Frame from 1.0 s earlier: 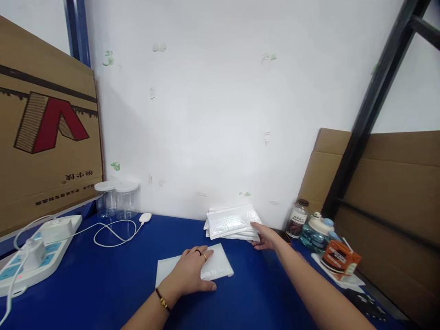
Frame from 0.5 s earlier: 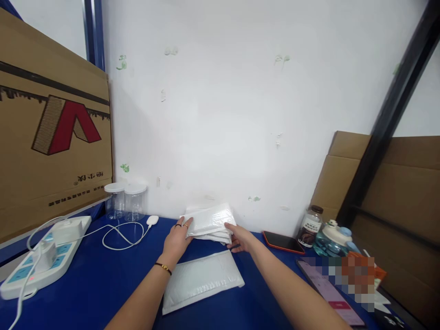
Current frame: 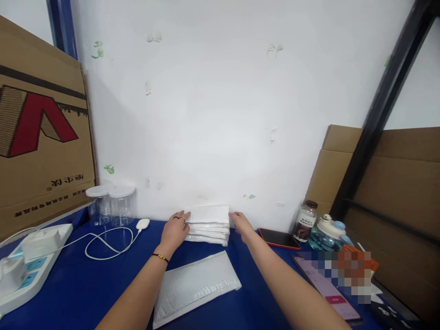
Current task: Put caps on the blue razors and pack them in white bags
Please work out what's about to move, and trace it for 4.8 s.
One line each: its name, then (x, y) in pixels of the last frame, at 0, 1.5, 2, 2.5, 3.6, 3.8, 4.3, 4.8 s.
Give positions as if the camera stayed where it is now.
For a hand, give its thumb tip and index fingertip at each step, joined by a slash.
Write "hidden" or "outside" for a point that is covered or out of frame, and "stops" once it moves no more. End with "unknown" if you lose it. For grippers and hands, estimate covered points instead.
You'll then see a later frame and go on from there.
white padded bag: (197, 286) (201, 278) (207, 272) (213, 281) (252, 232) (260, 230) (228, 236) (177, 272)
stack of white padded bags: (208, 225) (192, 220) stops
left hand: (184, 224)/(189, 213) (205, 310)/(208, 254) (214, 275)/(218, 251) (222, 251)/(234, 267) (244, 216)/(237, 215) (264, 209)/(252, 207) (204, 221)/(198, 220) (156, 255)/(144, 245)

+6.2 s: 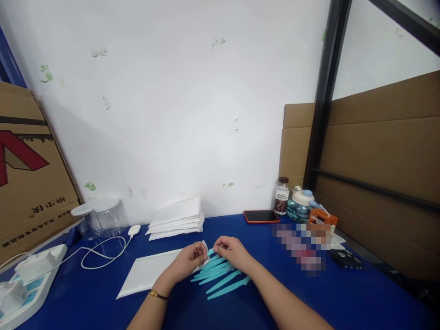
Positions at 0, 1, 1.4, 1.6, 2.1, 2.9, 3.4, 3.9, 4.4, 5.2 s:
white padded bag: (158, 270) (137, 279) stops
blue razor: (210, 251) (222, 235) (214, 236) (211, 231) stops
blue razor: hidden (221, 253) (221, 253) (221, 249) (215, 244) (214, 243) (206, 237) hidden hidden hidden
blue razor: hidden hidden hidden hidden (213, 261) (213, 261) (220, 256) (212, 245) hidden hidden
clear razor cap: hidden hidden hidden (231, 247) (241, 240) (241, 240) hidden hidden hidden hidden
clear razor cap: hidden hidden hidden hidden hidden hidden (228, 255) (240, 244) hidden hidden
left hand: (210, 255)/(206, 258) (212, 238)/(210, 245) (205, 243)/(205, 239) (216, 247)/(215, 246) (206, 243)/(207, 246) (206, 245)/(207, 247) (218, 255)/(216, 257) (214, 250)/(212, 248) (210, 252)/(208, 254) (209, 250)/(208, 253)
right hand: (215, 246)/(215, 251) (235, 230)/(235, 234) (239, 239)/(240, 237) (232, 250)/(233, 247) (243, 241)/(246, 242) (246, 240)/(246, 241) (226, 257)/(229, 256) (236, 250)/(236, 249) (239, 246)/(241, 247) (240, 246)/(243, 245)

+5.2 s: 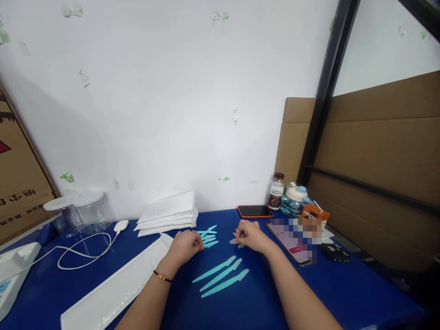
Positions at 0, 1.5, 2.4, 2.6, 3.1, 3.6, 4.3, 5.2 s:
blue razor: (221, 275) (210, 250) hidden hidden hidden hidden hidden hidden
blue razor: (225, 284) (225, 284) (224, 261) (216, 244) (210, 230) (214, 232) (214, 238) (217, 270)
clear razor cap: hidden hidden (235, 259) (243, 237) (237, 225) (228, 225) (223, 233) (234, 268)
left hand: (202, 247)/(201, 249) (206, 253)/(204, 252) (219, 263)/(217, 265) (209, 247)/(207, 251) (209, 234)/(210, 245) (211, 237)/(212, 249) (213, 240)/(214, 253) (200, 248)/(201, 249)
right hand: (235, 242)/(238, 241) (237, 248)/(238, 249) (239, 264)/(239, 261) (245, 240)/(246, 240) (240, 223)/(237, 223) (232, 220)/(230, 225) (226, 229)/(225, 233) (244, 250)/(243, 249)

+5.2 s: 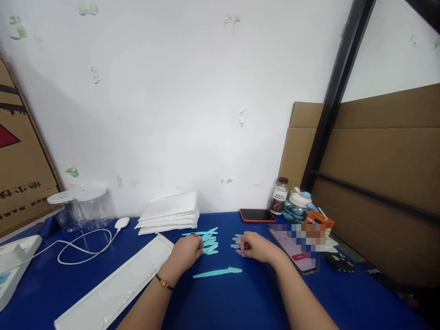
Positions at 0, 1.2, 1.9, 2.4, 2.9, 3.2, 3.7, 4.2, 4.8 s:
blue razor: (208, 246) (215, 270) (214, 273) (214, 273) (214, 273) (214, 273) (214, 273) (214, 273) hidden
blue razor: hidden (206, 251) (211, 253) (211, 255) (215, 259) (212, 258) (212, 258) (212, 258) hidden
clear razor cap: hidden hidden hidden hidden hidden hidden (237, 245) (226, 249) hidden
left hand: (201, 249)/(202, 250) (204, 252)/(206, 248) (206, 251)/(206, 256) (205, 252)/(205, 257) (210, 256)/(212, 261) (205, 248)/(205, 244) (202, 247)/(204, 248) (206, 250)/(208, 253) (206, 252)/(207, 247)
right hand: (246, 254)/(244, 253) (236, 260)/(235, 260) (235, 253)/(232, 252) (230, 253)/(227, 252) (225, 261)/(224, 260) (243, 239)/(240, 239) (241, 246)/(239, 249) (230, 250)/(229, 252) (239, 239)/(236, 242)

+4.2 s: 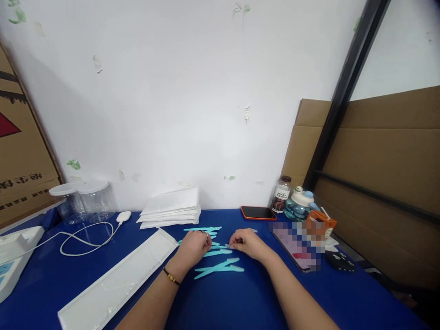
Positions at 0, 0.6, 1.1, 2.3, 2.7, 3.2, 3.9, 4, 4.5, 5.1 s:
blue razor: hidden (208, 243) (208, 245) (211, 252) (211, 252) hidden hidden hidden hidden hidden
blue razor: hidden hidden hidden (203, 239) (209, 243) (216, 249) hidden hidden hidden hidden
blue razor: hidden hidden hidden hidden hidden hidden (203, 236) (204, 236) (212, 244) (211, 244)
clear razor cap: hidden hidden hidden (243, 260) (238, 250) (227, 247) hidden hidden hidden hidden
clear razor cap: hidden hidden hidden hidden hidden hidden (236, 235) (235, 238) (228, 243) (226, 244)
left hand: (207, 246)/(209, 249) (208, 247)/(208, 243) (200, 245)/(200, 245) (199, 241)/(201, 238) (202, 242)/(201, 248) (208, 246)/(209, 252) (193, 237)/(193, 237) (194, 238)/(194, 238) (201, 244)/(203, 247) (195, 231)/(198, 225)
right hand: (231, 246)/(230, 248) (240, 236)/(238, 238) (245, 239)/(243, 239) (244, 256)/(246, 255) (246, 253)/(242, 253) (233, 250)/(231, 250) (242, 238)/(239, 237) (240, 239)/(238, 239) (234, 245)/(232, 244) (254, 229)/(249, 226)

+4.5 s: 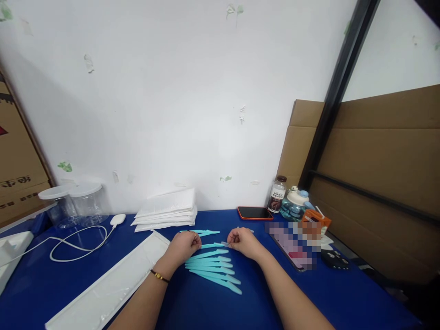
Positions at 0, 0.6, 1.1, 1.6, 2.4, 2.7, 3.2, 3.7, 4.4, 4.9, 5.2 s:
bunch of blue razors: (212, 268) (212, 268) (212, 268) (212, 268) (212, 268) (212, 268) (212, 268) (212, 268) (223, 257) (225, 243) (231, 247)
blue razor: hidden (203, 235) (203, 235) (206, 232) (211, 245) (211, 245) (211, 245) (211, 245) hidden hidden hidden
clear razor cap: hidden hidden (246, 231) (227, 229) (224, 246) (224, 246) (224, 246) hidden hidden hidden hidden
clear razor cap: hidden (236, 230) (236, 230) hidden hidden (236, 230) (228, 229) (223, 235) hidden hidden hidden
left hand: (198, 246)/(199, 248) (191, 232)/(195, 226) (190, 235)/(192, 237) (195, 235)/(196, 237) (204, 250)/(203, 251) (199, 238)/(200, 233) (200, 236)/(200, 238) (206, 240)/(205, 242) (212, 270)/(215, 250) (213, 254)/(214, 247) (228, 252)/(230, 242)
right hand: (231, 246)/(229, 245) (250, 229)/(246, 226) (249, 234)/(245, 234) (230, 228)/(228, 227) (232, 229)/(230, 230) (241, 232)/(237, 228) (230, 231)/(231, 229) (225, 237)/(225, 235) (232, 229)/(231, 228) (230, 221)/(223, 227) (228, 224)/(223, 226)

